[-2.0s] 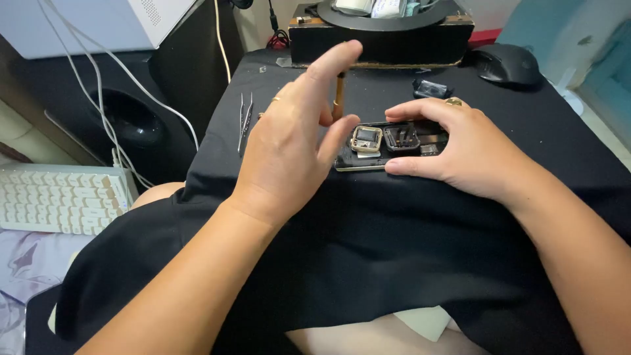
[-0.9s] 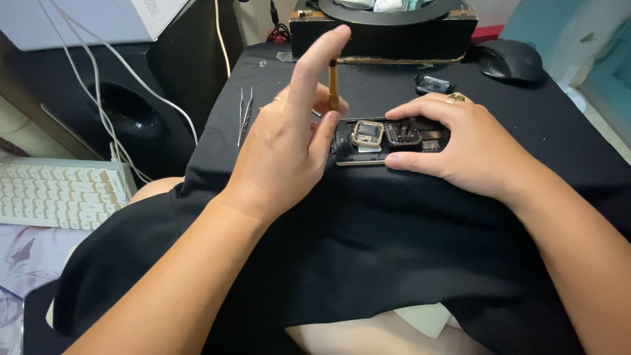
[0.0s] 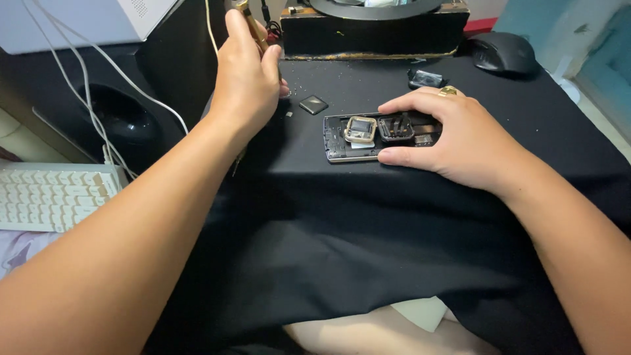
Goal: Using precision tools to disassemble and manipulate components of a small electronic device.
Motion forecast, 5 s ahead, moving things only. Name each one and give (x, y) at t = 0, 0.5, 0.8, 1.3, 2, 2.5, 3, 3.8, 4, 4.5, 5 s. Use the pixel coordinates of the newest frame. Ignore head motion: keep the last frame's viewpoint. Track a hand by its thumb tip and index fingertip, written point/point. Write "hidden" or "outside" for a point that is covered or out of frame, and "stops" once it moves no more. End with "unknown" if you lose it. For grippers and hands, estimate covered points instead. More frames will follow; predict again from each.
gold screwdriver with dark collar: (260, 41) (279, 60) (301, 97) (311, 97) (340, 100) (331, 101) (331, 101) (264, 39) (285, 56) (304, 97) (327, 101)
left hand: (275, 44)/(262, 38) (289, 58)/(272, 35) (311, 102)/(279, 36) (322, 109)/(299, 40) (332, 118)/(350, 37) (334, 116)/(327, 34) (339, 120)/(330, 31) (277, 41)/(264, 38) (303, 60)/(286, 44) (321, 109)/(293, 44) (333, 116)/(328, 37)

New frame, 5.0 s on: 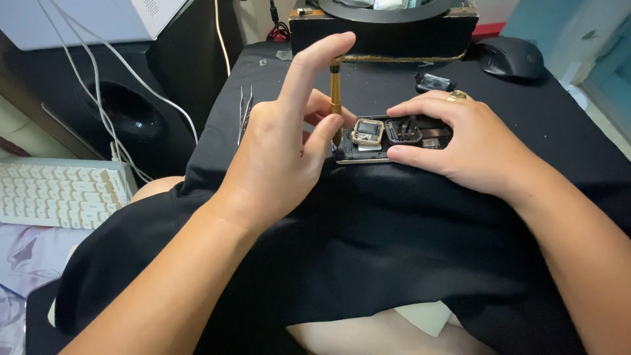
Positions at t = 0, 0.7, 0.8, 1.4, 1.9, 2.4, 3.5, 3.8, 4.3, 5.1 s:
gold screwdriver with dark collar: (336, 103) (331, 100) (331, 101) (320, 99) (270, 50) (263, 39) (277, 156) stops
curved metal tweezers: (244, 112) (244, 112) (244, 112) (244, 112) hidden hidden (251, 99) (259, 70) (327, 112) (329, 113)
left hand: (342, 118)/(340, 39) (333, 114)/(332, 38) (339, 115)/(330, 34) (338, 118)/(307, 29) (286, 57)/(272, 46) (271, 37)/(257, 30) (260, 110)/(246, 123) (247, 83)/(244, 85) (330, 117)/(338, 112) (333, 118)/(341, 118)
right hand: (393, 156)/(386, 117) (394, 155)/(387, 117) (394, 156)/(387, 118) (394, 155)/(387, 118) (393, 155)/(388, 117) (393, 155)/(388, 116) (374, 146)/(379, 114) stops

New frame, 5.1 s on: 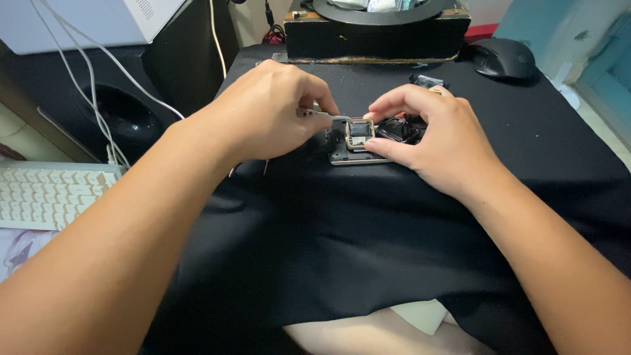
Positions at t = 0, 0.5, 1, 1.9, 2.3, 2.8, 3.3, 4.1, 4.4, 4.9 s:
curved metal tweezers: (319, 114) (337, 120) (333, 113) (329, 103) (283, 127) (269, 111) (351, 125) (357, 121) (359, 121) (354, 112)
small dark gray battery: (360, 128) (359, 130) (364, 113) (370, 100) (308, 129) (308, 136) stops
left hand: (324, 119)/(333, 119) (331, 124)/(333, 129) (329, 116)/(334, 131) (323, 110)/(336, 124) (278, 128)/(281, 137) (274, 112)/(273, 116) (332, 118)/(350, 125) (339, 112)/(354, 123) (342, 112)/(358, 126) (338, 106)/(355, 119)
right hand: (370, 146)/(370, 115) (370, 146)/(368, 116) (369, 144)/(368, 113) (370, 142)/(365, 114) (371, 142)/(366, 105) (380, 142)/(385, 99) (391, 146)/(389, 123) (397, 143)/(399, 144) (397, 143)/(404, 144) (397, 143)/(405, 143)

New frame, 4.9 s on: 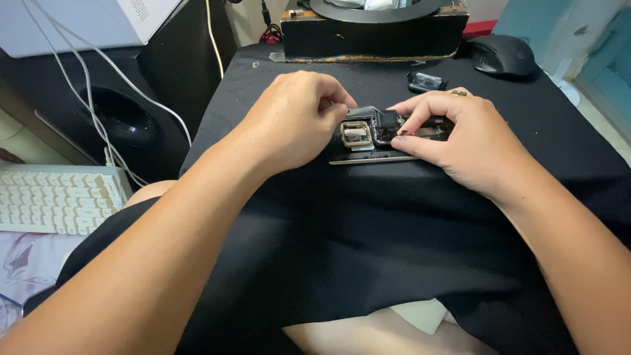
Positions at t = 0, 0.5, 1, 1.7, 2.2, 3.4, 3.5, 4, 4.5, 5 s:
gold screwdriver with dark collar: (271, 138) (271, 138) (271, 138) (271, 138) (271, 138) (271, 138) (271, 138) (271, 138) (259, 91) (261, 71)
curved metal tweezers: (353, 111) (321, 87) (272, 106) (277, 134) (290, 106) (244, 103) (247, 102) (247, 102) hidden hidden
small dark gray battery: (307, 136) (307, 136) (307, 136) (306, 137) (316, 108) (348, 110) stops
small black square battery: (387, 118) (346, 96) (342, 101) stops
left hand: (337, 106)/(353, 118) (308, 78)/(319, 87) (260, 102)/(268, 111) (273, 133)/(273, 137) (280, 106)/(285, 114) (226, 125)/(234, 94) (236, 112)/(232, 94) (255, 117)/(245, 128) (257, 96)/(244, 127) (259, 74)/(258, 89)
right hand: (397, 143)/(404, 142) (396, 141)/(405, 143) (401, 143)/(393, 113) (398, 147)/(396, 93) (397, 146)/(393, 94) (388, 161)/(387, 101) stops

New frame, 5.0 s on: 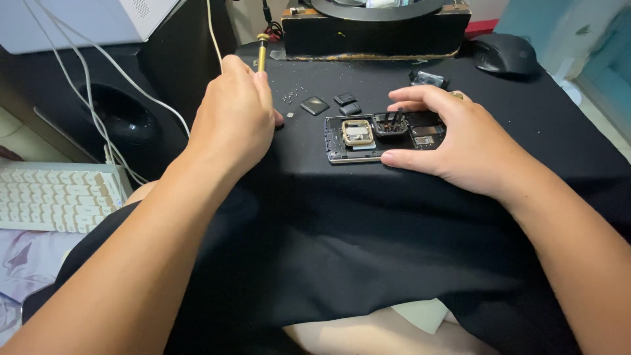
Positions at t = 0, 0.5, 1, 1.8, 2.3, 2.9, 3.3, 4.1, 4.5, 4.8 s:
gold screwdriver with dark collar: (261, 69) (250, 46) (257, 43) (247, 52) (232, 68) (256, 92) (243, 43) (270, 36) (300, 68) (331, 77)
left hand: (260, 72)/(259, 87) (242, 48)/(263, 68) (255, 45)/(279, 28) (243, 40)/(270, 59) (216, 53)/(259, 54) (268, 99)/(267, 90) (261, 50)/(250, 38) (291, 43)/(276, 26) (311, 69)/(270, 27) (338, 79)/(308, 37)
right hand: (388, 159)/(388, 100) (387, 160)/(387, 100) (387, 159)/(386, 101) (386, 160)/(385, 102) (388, 158)/(385, 99) (477, 71)/(461, 58) (423, 99)/(416, 81) (433, 89)/(415, 79) (417, 86)/(403, 84) (382, 122)/(384, 104)

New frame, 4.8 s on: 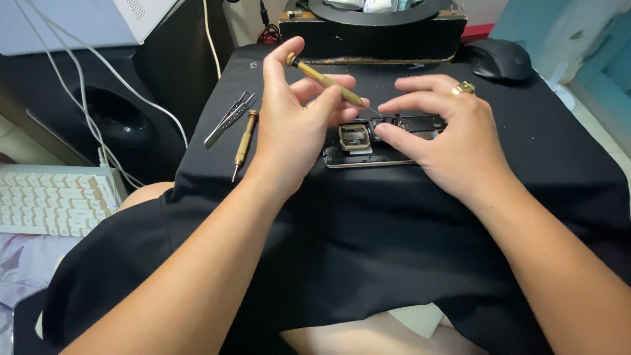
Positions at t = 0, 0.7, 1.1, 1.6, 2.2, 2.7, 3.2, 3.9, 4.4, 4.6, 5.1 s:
gold screwdriver with dark collar: (330, 84) (337, 88) (337, 88) (305, 68) (325, 70) (348, 66) (352, 65) (292, 52) (247, 56) (246, 58) (255, 62)
left hand: (337, 86)/(307, 43) (345, 94)/(318, 49) (345, 97)/(319, 49) (312, 74)/(286, 9) (331, 81)/(319, 19) (353, 80)/(362, 26) (344, 78)/(367, 20) (302, 58)/(277, 7) (253, 58)/(222, 8) (246, 57)/(219, 9) (256, 60)/(235, 25)
right hand: (381, 129)/(382, 111) (383, 127)/(386, 125) (383, 126)/(387, 127) (364, 161)/(375, 101) (365, 162)/(375, 105) (365, 161)/(376, 114) (364, 159)/(375, 113) (369, 147)/(363, 121) (380, 141)/(379, 112) (383, 146)/(380, 123) (381, 139)/(384, 101)

